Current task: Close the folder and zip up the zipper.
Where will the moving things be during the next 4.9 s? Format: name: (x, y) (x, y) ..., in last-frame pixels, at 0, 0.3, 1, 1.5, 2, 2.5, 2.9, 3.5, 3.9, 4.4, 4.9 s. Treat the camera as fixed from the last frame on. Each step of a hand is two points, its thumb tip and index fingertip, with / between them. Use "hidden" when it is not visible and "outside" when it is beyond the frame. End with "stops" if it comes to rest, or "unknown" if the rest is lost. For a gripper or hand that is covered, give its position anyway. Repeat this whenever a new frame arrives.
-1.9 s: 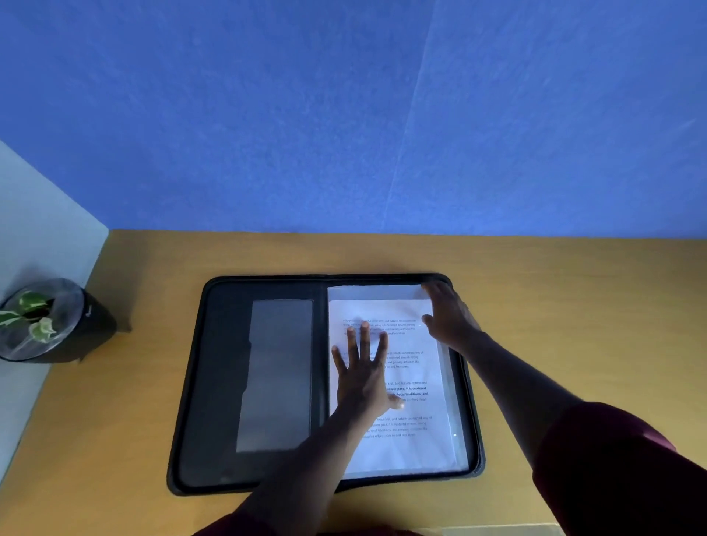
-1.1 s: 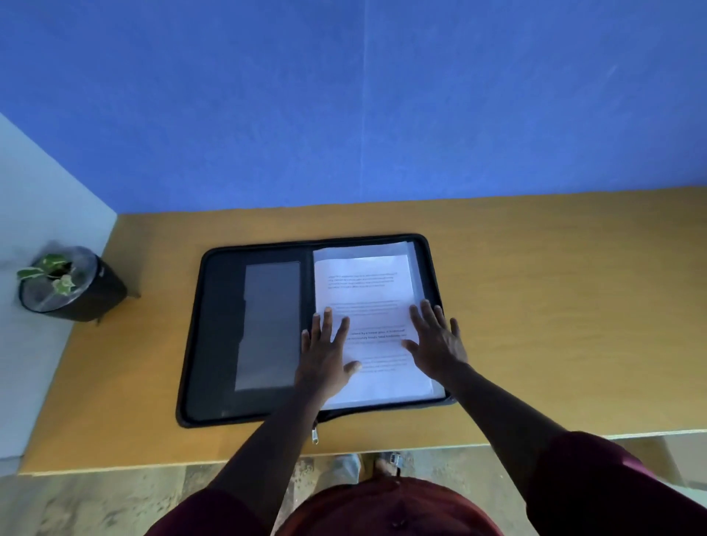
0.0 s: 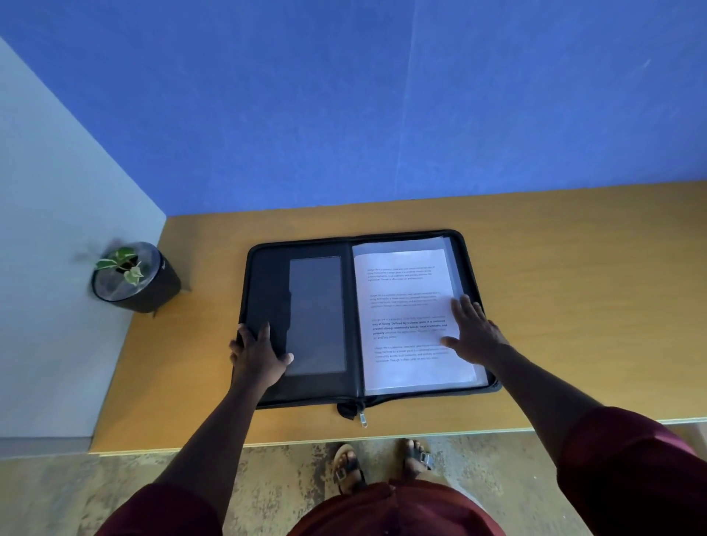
maroon and black zippered folder: (360, 317) (358, 318) (356, 316) (376, 317) (405, 316) (443, 306) (435, 305) (424, 308) stops
left hand: (290, 356)/(261, 322) (282, 349)/(245, 324) (253, 317)/(229, 314) (289, 291)/(252, 266) (335, 278)/(315, 236) (455, 285)/(443, 288) (495, 305)/(466, 288) (496, 324)/(464, 296) (494, 337)/(465, 302) (455, 363)/(437, 325) (392, 396)/(389, 356)
right hand: (440, 340)/(455, 297) (440, 341)/(455, 299) (439, 342)/(455, 301) (443, 344)/(458, 302) (454, 341)/(460, 299) (480, 329)/(481, 289) (512, 334)/(513, 291) (509, 336)/(513, 291) (511, 335)/(515, 292) (488, 341)/(501, 316) (459, 369)/(480, 337)

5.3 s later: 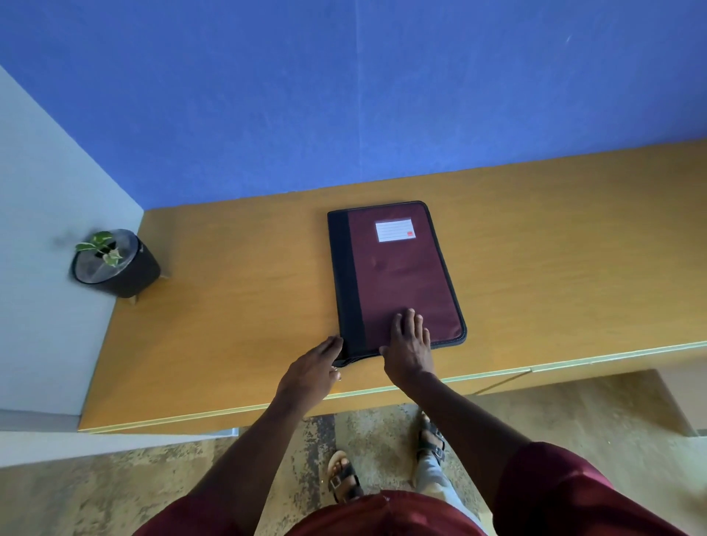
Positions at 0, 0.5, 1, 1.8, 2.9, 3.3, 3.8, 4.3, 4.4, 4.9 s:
left hand: (337, 369)/(340, 335) (320, 366)/(333, 355) (324, 370)/(333, 364) (331, 369)/(337, 365) (333, 363)/(332, 361) (329, 361)/(324, 365) (331, 355)/(328, 354) (359, 330)/(337, 302) (366, 324)/(340, 292) (377, 321)/(346, 281)
right hand: (383, 346)/(400, 312) (344, 378)/(347, 363) (336, 368)/(346, 365) (343, 376)/(346, 373) (376, 360)/(372, 361) (427, 356)/(423, 360) (477, 344)/(472, 348) (481, 324)/(480, 325) (478, 318)/(477, 319) (473, 308)/(468, 307)

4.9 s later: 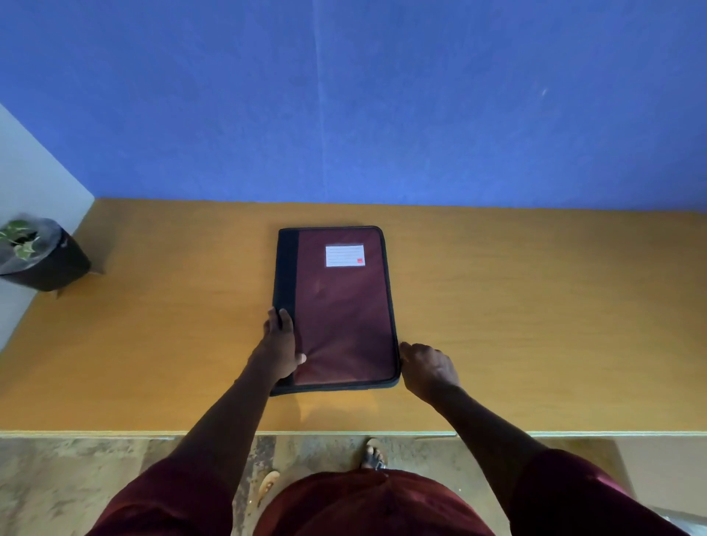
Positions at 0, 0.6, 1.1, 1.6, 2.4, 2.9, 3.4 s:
left hand: (305, 356)/(280, 308) (307, 357)/(284, 306) (312, 318)/(276, 274) (314, 292)/(276, 244) (316, 289)/(289, 233) stops
right hand: (406, 358)/(402, 356) (403, 334)/(401, 333) (399, 307)/(399, 307) (394, 287)/(394, 284) (391, 240)/(391, 234) (375, 225)/(369, 220) (377, 224)/(375, 226)

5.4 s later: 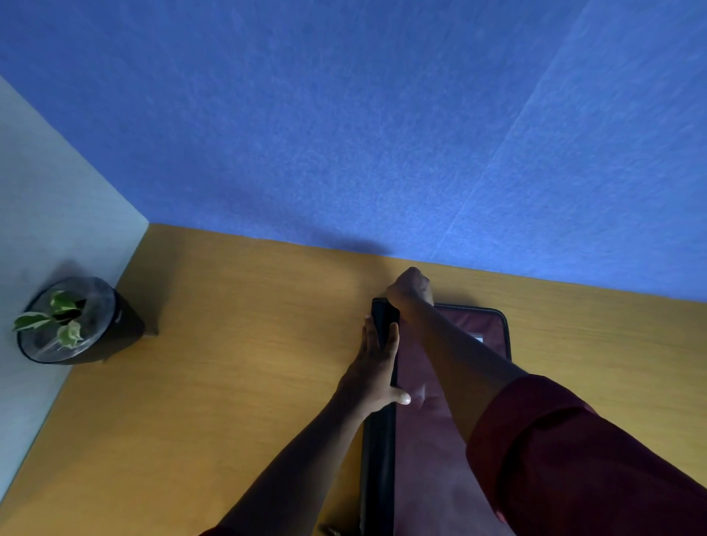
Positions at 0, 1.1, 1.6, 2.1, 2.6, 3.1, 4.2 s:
maroon and black zippered folder: (441, 420) (447, 429) (447, 432) (418, 418) (364, 368) (357, 353) (353, 351)
left hand: (410, 395)/(393, 319) (408, 457)/(376, 396) (405, 473)/(363, 420) (371, 450)/(338, 404) (319, 398)/(291, 360) (312, 385)/(284, 338) (333, 391)/(316, 346)
right hand: (403, 290)/(407, 285) (508, 450)/(518, 426) (509, 468)/(515, 451) (487, 460)/(487, 459) (425, 400)/(423, 401) (407, 383)/(421, 373) (374, 387)/(408, 358)

